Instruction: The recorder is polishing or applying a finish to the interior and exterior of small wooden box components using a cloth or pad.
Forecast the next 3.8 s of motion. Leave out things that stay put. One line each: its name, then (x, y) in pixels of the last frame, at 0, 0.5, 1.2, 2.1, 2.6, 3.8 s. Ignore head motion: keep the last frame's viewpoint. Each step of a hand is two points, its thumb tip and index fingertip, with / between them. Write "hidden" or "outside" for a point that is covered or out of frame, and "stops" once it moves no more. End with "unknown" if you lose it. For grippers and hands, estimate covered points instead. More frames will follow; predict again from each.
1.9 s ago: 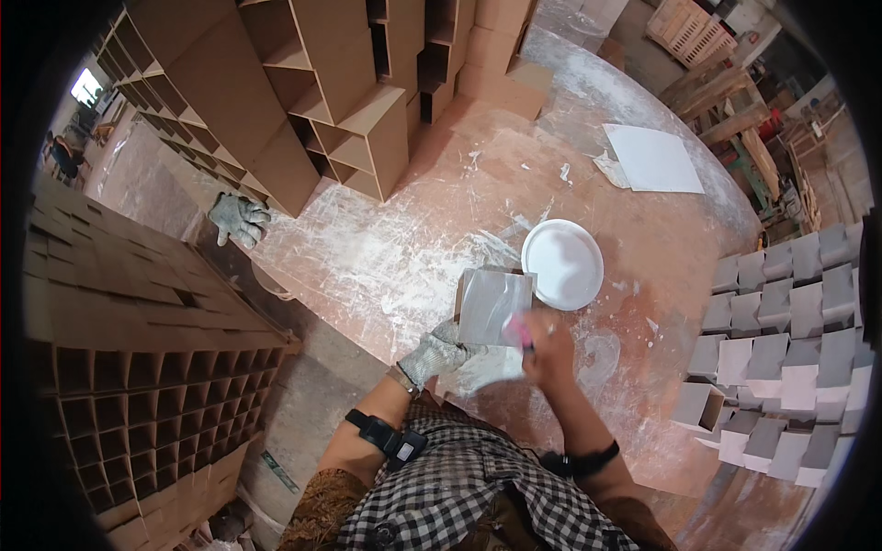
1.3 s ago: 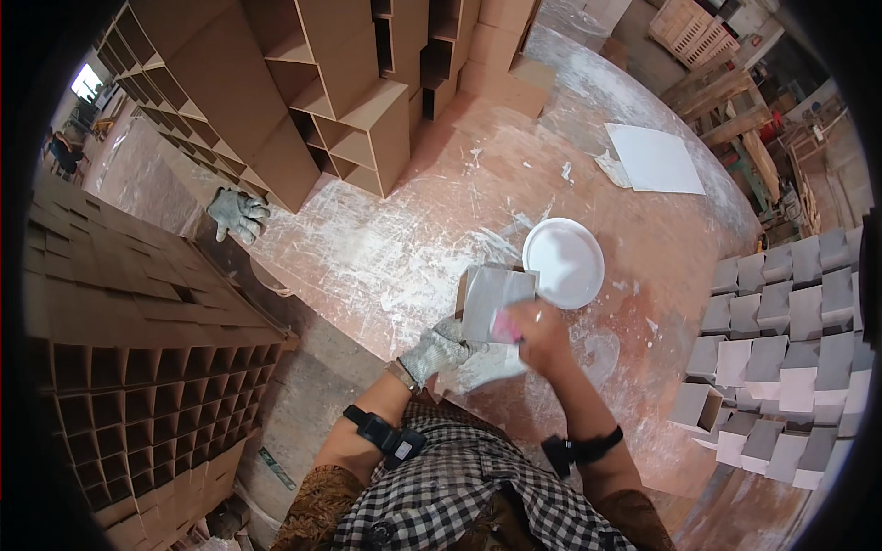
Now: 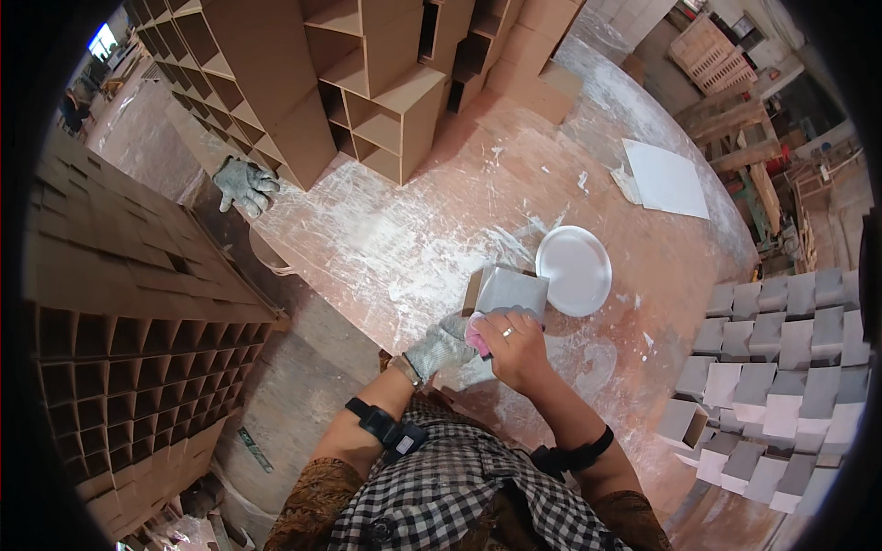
small wooden box: (506, 296) (509, 299) (508, 300) (493, 305) (505, 299) (489, 304)
pink cloth pad: (478, 336) (463, 352) (454, 343) (509, 293) (478, 348) (575, 381)
left hand: (488, 339)/(491, 328) (477, 337)/(487, 337) (482, 332)/(487, 316) (486, 344)/(490, 331) (481, 335)/(486, 324) (456, 349)/(474, 338)
right hand: (494, 328)/(481, 317) (476, 355)/(465, 344) (472, 349)/(454, 334) (513, 299)/(507, 274) (492, 344)/(476, 326) (601, 363)/(589, 343)

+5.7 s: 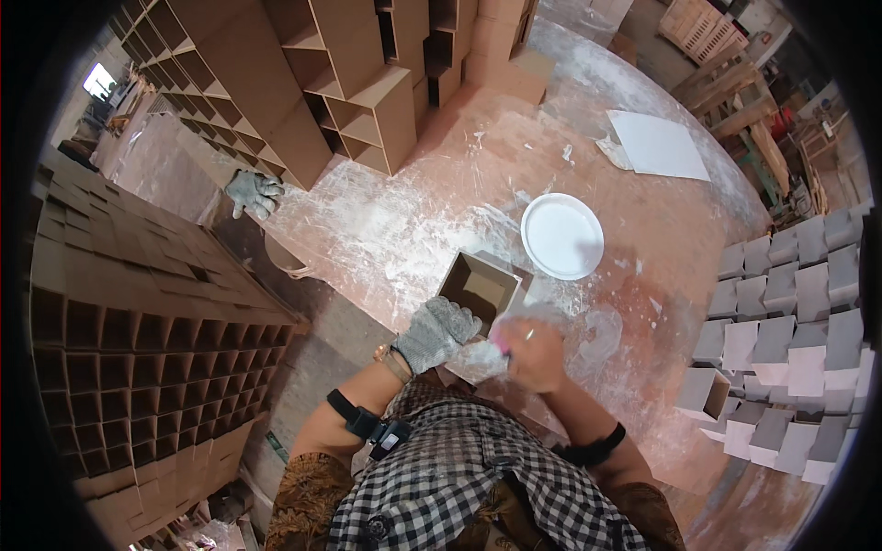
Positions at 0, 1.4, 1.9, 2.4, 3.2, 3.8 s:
small wooden box: (477, 295) (474, 306) (465, 325) (467, 319) (437, 288) (452, 288)
pink cloth pad: (500, 339) (547, 341) (529, 304) (484, 359) (583, 337) (556, 345)
left hand: (477, 341)/(463, 331) (466, 356)/(462, 342) (449, 374)/(459, 353) (453, 375)/(462, 353) (463, 334)/(458, 319) (452, 343)/(459, 309)
right hand: (515, 338)/(506, 325) (553, 340)/(542, 324) (534, 285)/(527, 274) (491, 351)/(482, 337) (590, 321)/(583, 317) (574, 332)/(565, 323)

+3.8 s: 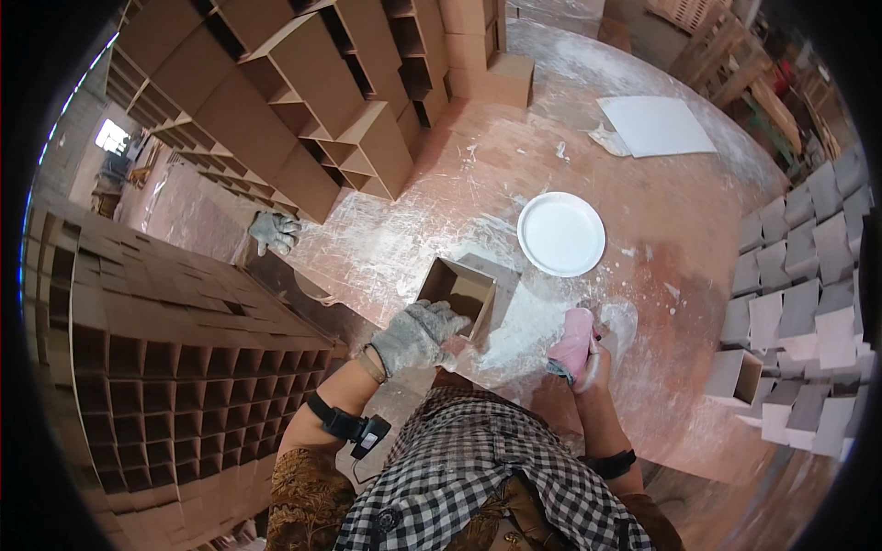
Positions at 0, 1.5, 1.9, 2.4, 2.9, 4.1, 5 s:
small wooden box: (456, 299) (475, 297) (476, 296) (476, 296) (477, 296) (468, 309) (475, 308)
pink cloth pad: (572, 344) (512, 339) (508, 285) (500, 257) (502, 257) (557, 361) (509, 282)
left hand: (461, 351)/(465, 318) (497, 342)/(485, 331) (497, 342)/(486, 332) (499, 340)/(483, 332) (497, 340)/(484, 332) (469, 323)/(475, 300) (476, 329)/(484, 309)
right hand: (589, 329)/(579, 321) (529, 339)/(506, 330) (523, 291)/(506, 283) (508, 262)/(497, 248) (507, 262)/(500, 245) (574, 333)/(559, 327) (511, 288)/(513, 273)

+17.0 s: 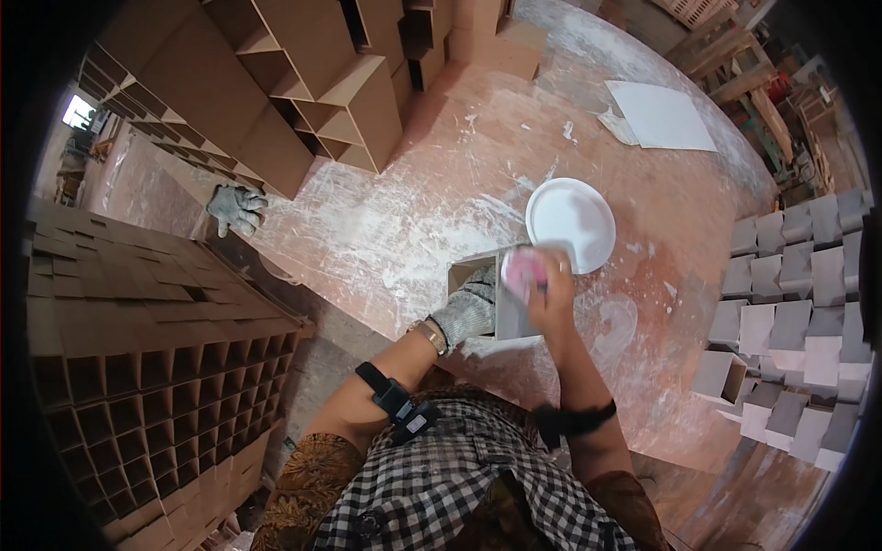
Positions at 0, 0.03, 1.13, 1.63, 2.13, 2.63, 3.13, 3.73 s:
pink cloth pad: (522, 271) (525, 257) (502, 316) (513, 336) (522, 346) (525, 339) (530, 340) (541, 255)
left hand: (510, 303)/(512, 274) (509, 303)/(511, 275) (505, 312)/(511, 279) (504, 316)/(510, 283) (495, 319)/(508, 294) (496, 321)/(507, 295) (498, 318)/(507, 294) (502, 316)/(513, 290)
right hand: (527, 302)/(521, 266) (528, 287)/(524, 249) (515, 319)/(505, 290) (527, 335)/(516, 307) (526, 339)/(527, 321) (524, 338)/(529, 315) (537, 334)/(536, 316) (534, 272)/(543, 247)

